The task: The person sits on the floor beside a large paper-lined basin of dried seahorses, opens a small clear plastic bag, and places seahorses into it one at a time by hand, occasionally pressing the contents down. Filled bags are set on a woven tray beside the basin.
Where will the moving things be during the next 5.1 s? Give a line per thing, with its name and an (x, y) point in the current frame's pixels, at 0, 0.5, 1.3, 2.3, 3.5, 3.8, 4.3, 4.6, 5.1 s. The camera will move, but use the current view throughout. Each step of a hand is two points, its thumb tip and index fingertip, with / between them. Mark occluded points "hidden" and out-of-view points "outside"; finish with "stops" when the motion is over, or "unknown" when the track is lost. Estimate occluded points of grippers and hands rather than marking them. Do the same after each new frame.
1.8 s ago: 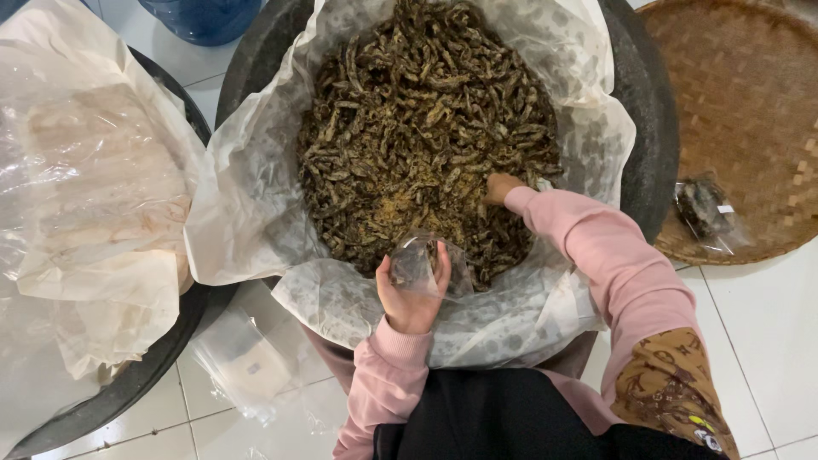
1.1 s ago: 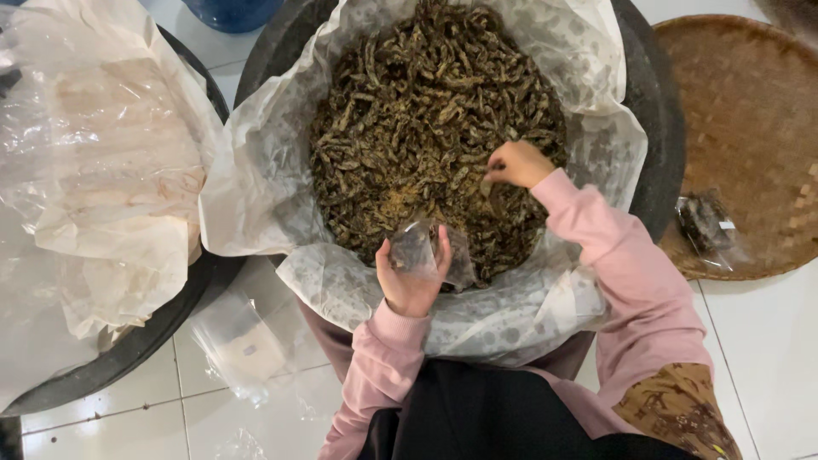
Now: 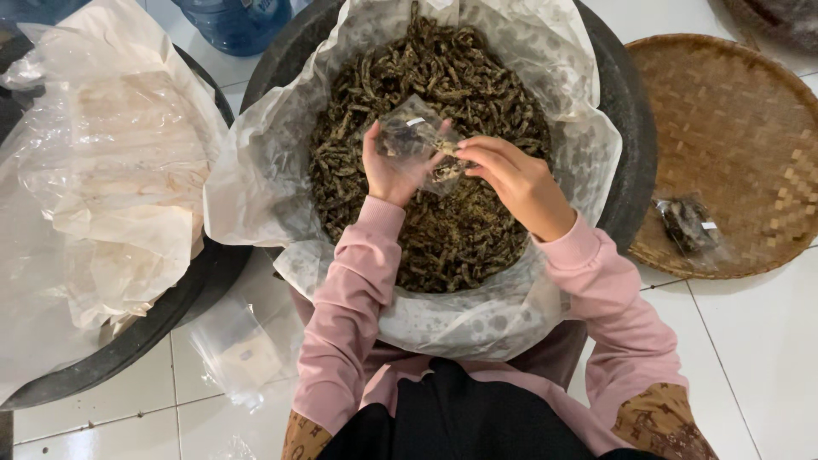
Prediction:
small clear plastic bag with white label: (419, 143) (400, 138) (391, 125) (396, 124) (396, 128) stops
long dried seahorse piece: (441, 149) (398, 152) (405, 136) (411, 146) (401, 151) (404, 154) (406, 143) (409, 143) (421, 122)
left hand: (376, 123)/(416, 107) (365, 126)/(394, 112) (368, 119)/(383, 118) (374, 125)/(406, 113) (346, 134)/(390, 115) (360, 132)/(394, 117) (350, 132)/(386, 111) (354, 133)/(387, 111) (374, 126)/(402, 115)
right hand: (470, 168)/(462, 148) (438, 183)/(428, 170) (425, 158)/(430, 144) (419, 168)/(431, 153) (435, 167)/(433, 156) (431, 168)/(428, 156) (443, 155)/(440, 146) (441, 150)/(440, 137) (455, 141)/(448, 128)

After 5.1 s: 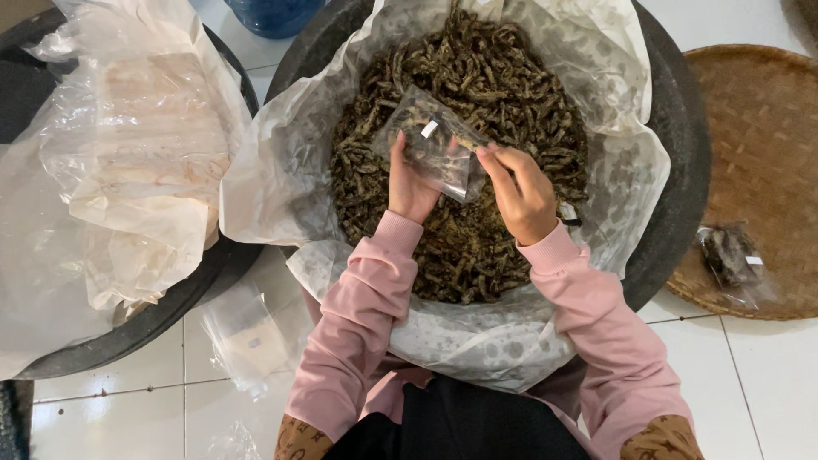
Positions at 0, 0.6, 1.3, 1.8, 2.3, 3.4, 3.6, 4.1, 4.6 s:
small clear plastic bag with white label: (429, 143) (426, 139) (419, 136) (427, 139) (433, 139) (436, 141) (445, 143) (456, 146) (458, 140)
long dried seahorse piece: (454, 138) (455, 139) (449, 140) (460, 147) (464, 146) (449, 138) (454, 139) (463, 137) (467, 126)
left hand: (401, 132)/(433, 122) (394, 138)/(424, 123) (383, 130)/(414, 120) (388, 134)/(413, 120) (391, 135)/(422, 124) (404, 136)/(437, 129) (418, 138)/(448, 133) (432, 145)/(455, 142) (425, 137)/(460, 133)
right hand: (489, 162)/(484, 148) (477, 162)/(487, 156) (466, 172)/(477, 159) (490, 159)/(492, 162) (487, 159)/(496, 162) (477, 163)/(468, 136) (488, 150)/(480, 126) (493, 145)/(495, 135) (492, 162)/(493, 144)

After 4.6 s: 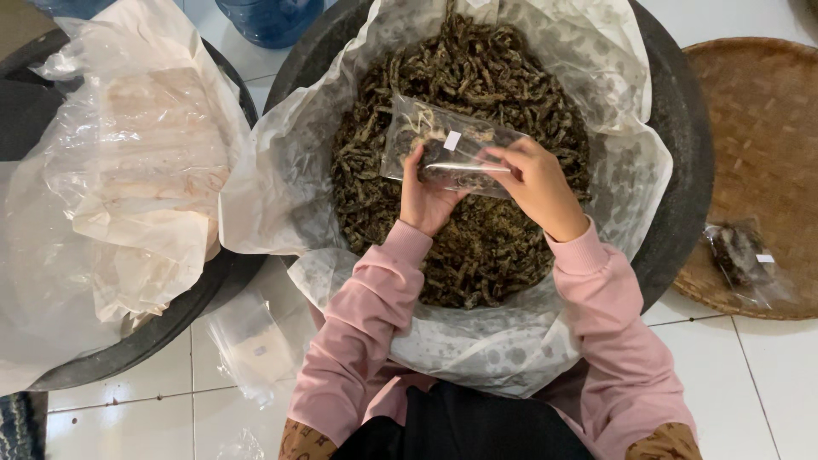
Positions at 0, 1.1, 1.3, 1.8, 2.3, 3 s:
small clear plastic bag with white label: (451, 147) (445, 147) (441, 147) (437, 147) (427, 148) (428, 144)
long dried seahorse piece: (460, 133) (456, 140) (454, 138) (449, 139) (435, 138) (433, 135)
left hand: (418, 146)/(454, 139) (404, 143)/(450, 139) (407, 145)/(445, 140) (419, 149)/(441, 151) (399, 137)/(437, 134) (392, 136)/(433, 127)
right hand: (486, 169)/(486, 150) (470, 175)/(468, 160) (464, 185)/(457, 171) (458, 198)/(452, 184) (467, 190)/(458, 180) (486, 293)/(479, 240)

